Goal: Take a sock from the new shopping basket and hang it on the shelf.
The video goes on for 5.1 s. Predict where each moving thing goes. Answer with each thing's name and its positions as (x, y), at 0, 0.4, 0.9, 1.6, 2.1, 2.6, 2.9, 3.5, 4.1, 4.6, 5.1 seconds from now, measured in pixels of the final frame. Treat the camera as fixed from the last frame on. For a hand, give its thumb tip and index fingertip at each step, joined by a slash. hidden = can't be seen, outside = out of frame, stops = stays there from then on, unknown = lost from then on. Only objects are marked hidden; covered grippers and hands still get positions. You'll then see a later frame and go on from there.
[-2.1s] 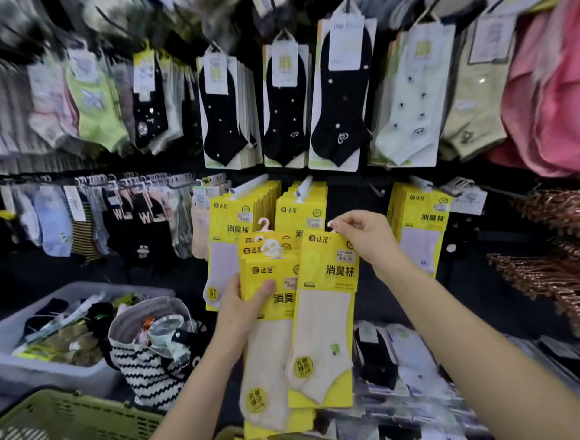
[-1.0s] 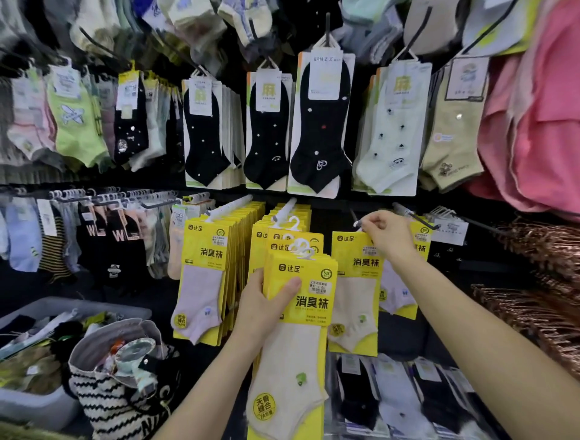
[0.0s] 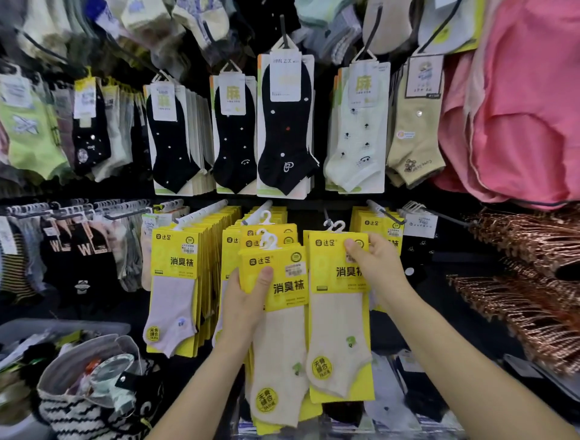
beige socks on yellow card: (340, 316) (337, 309) (336, 287) hidden hidden hidden hidden hidden hidden hidden hidden
beige socks on yellow card: (279, 336) (268, 343) (292, 339) (340, 307) (330, 293) hidden hidden hidden hidden hidden hidden
lilac socks on yellow card: hidden hidden hidden (270, 333) (282, 331) (331, 328) (342, 304) (328, 285) hidden hidden hidden
lilac socks on yellow card: hidden hidden hidden hidden hidden (292, 345) (278, 328) (282, 326) (315, 330) (320, 328) (324, 284)
lilac socks on yellow card: hidden hidden hidden hidden hidden hidden hidden hidden hidden (283, 342) (259, 328)
left hand: (266, 266)/(260, 262) (256, 273)/(253, 266) (283, 265)/(278, 260) (249, 265)/(253, 260) (263, 261)/(267, 259) (285, 263)/(291, 259) (251, 265)/(257, 262) (259, 262)/(267, 262) (287, 262)/(293, 259) (286, 271)/(294, 272) (235, 269)/(243, 268)
right hand: (347, 238)/(349, 244) (338, 234)/(344, 244) (311, 251)/(327, 252) (347, 231)/(349, 239) (342, 235)/(353, 236) (329, 247)/(336, 250) (351, 235)/(351, 245) (340, 240)/(345, 240) (328, 251)/(334, 253) (333, 234)/(332, 243) (329, 218)/(329, 228)

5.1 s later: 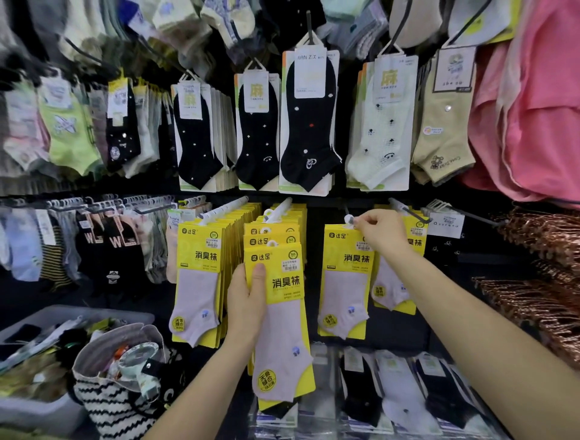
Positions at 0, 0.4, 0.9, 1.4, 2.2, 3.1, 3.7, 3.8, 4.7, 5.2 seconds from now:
lilac socks on yellow card: (345, 281) (355, 291) hidden hidden hidden hidden hidden hidden hidden hidden
lilac socks on yellow card: (280, 322) (313, 322) (339, 325) (340, 327) (344, 285) (368, 306) hidden hidden hidden hidden
plain white socks on yellow card: hidden hidden hidden hidden (284, 309) (337, 320) (344, 286) (345, 284) hidden hidden
black socks on yellow card: hidden hidden hidden hidden hidden hidden (284, 304) (297, 313) (346, 298) (348, 287)
left hand: (258, 263)/(265, 263) (296, 258)/(301, 255) (313, 264)/(316, 261) (321, 270)/(324, 267) (265, 265)/(274, 268) (323, 272)/(321, 283) (271, 270)/(278, 274) (282, 272)/(286, 267) (331, 261)/(322, 257) (343, 237)/(327, 222)
right hand: (351, 215)/(351, 226) (329, 239)/(346, 243) (346, 242)/(356, 241) (355, 237)/(358, 250) (362, 217)/(362, 229) (359, 232)/(361, 241) (353, 216)/(353, 225) (358, 212)/(356, 218) (351, 216)/(352, 224) (356, 247)/(358, 233)

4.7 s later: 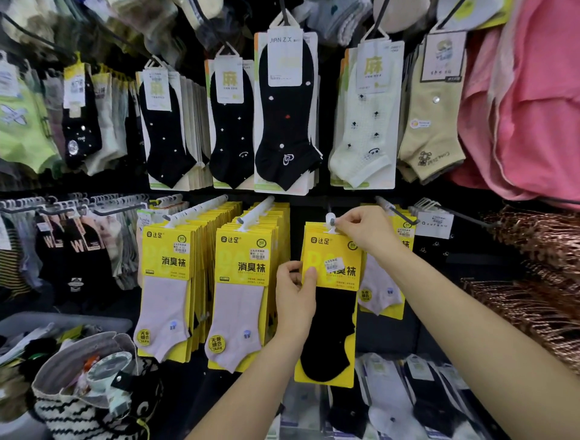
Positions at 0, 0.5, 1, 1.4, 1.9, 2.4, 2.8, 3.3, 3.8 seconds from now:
black socks on yellow card: (329, 305) (332, 292) (330, 285) (334, 271) stops
left hand: (311, 266)/(302, 262) (324, 240)/(308, 223) (321, 279)/(309, 265) outside outside outside outside outside outside
right hand: (332, 217)/(333, 226) (339, 251)/(342, 235) (345, 277)/(353, 258) outside outside outside outside outside outside

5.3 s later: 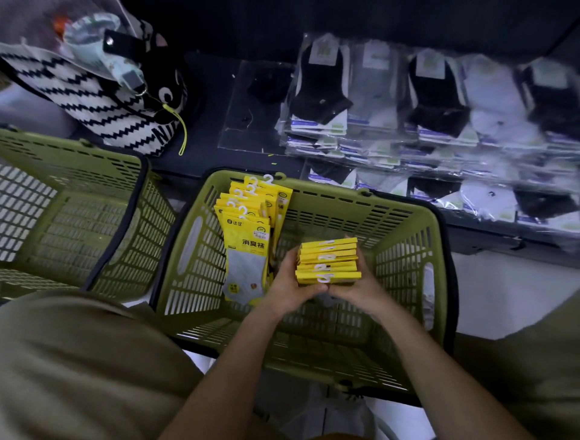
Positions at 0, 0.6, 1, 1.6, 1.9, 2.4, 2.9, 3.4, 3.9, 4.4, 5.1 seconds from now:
gray socks on yellow card: (328, 277) (327, 277) (336, 274) (468, 165) outside hidden hidden hidden hidden hidden hidden
left hand: (323, 289)/(308, 248) (325, 283)/(309, 247) (337, 253)/(321, 225) (456, 40)/(423, 3) unknown
right hand: (323, 290)/(339, 241) (323, 285)/(347, 243) (342, 249)/(359, 221) (507, 37)/(529, 22) unknown

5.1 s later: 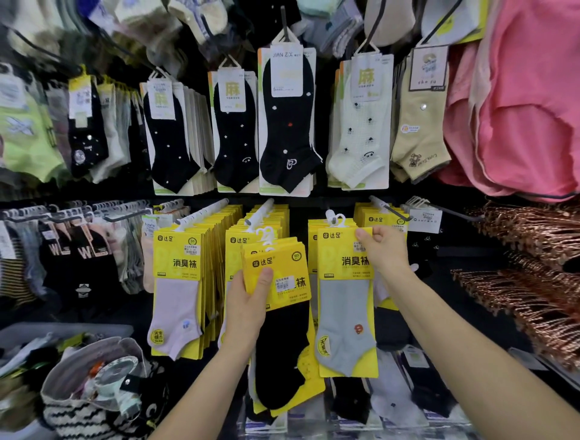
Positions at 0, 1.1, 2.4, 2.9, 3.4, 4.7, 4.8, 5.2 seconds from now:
black socks on yellow card: (284, 327) (336, 334) (333, 283) hidden hidden hidden hidden hidden
gray socks on yellow card: hidden hidden (280, 327) (325, 336) (326, 331) (335, 293) (337, 291) (349, 305)
pale pink socks on yellow card: hidden hidden hidden hidden hidden (289, 338) (294, 335) (316, 329)
left hand: (266, 266)/(265, 263) (309, 271)/(302, 259) (267, 271)/(266, 261) (305, 269)/(302, 264) (307, 273)/(307, 268) (270, 276)/(273, 268) (275, 273)/(278, 266) (299, 267)/(300, 263)
right hand: (357, 227)/(356, 237) (338, 246)/(344, 246) (329, 207)/(335, 211) (329, 247)/(337, 243) (338, 234)/(342, 245) (329, 215)/(333, 220) (333, 210)/(337, 214) (321, 235)/(323, 241)

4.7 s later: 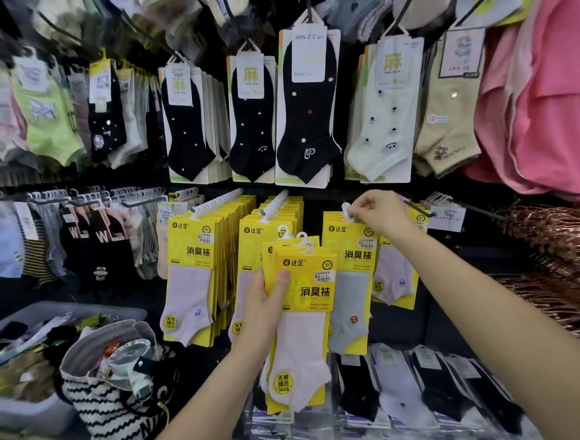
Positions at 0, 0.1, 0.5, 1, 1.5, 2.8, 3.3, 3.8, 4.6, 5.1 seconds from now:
gray socks on yellow card: (349, 289) (351, 286) (365, 302) hidden hidden hidden hidden hidden hidden hidden
pale pink socks on yellow card: (301, 331) (305, 329) (329, 324) (340, 326) (342, 289) (371, 313) hidden hidden hidden hidden
white butterfly socks on yellow card: hidden hidden hidden hidden (286, 322) (337, 313) (348, 286) (368, 303) hidden hidden
white butterfly socks on yellow card: hidden hidden hidden hidden hidden (305, 296) (280, 312) (333, 312) (350, 288) (350, 289)
left hand: (284, 268)/(287, 259) (289, 265)/(292, 258) (314, 260)/(315, 256) (319, 256)/(327, 255) (265, 266)/(274, 267) (307, 256)/(315, 260) (266, 265)/(270, 279) (320, 260)/(326, 265) (336, 243)/(328, 243) (342, 240)/(325, 224)
right hand: (346, 208)/(350, 213) (351, 203)/(354, 207) (338, 228)/(340, 234) (353, 231)/(353, 238) (357, 209)/(355, 214) (354, 224)/(355, 228) (354, 207)/(353, 211) (351, 227)/(358, 235) (352, 207)/(351, 214) (359, 231)/(367, 220)

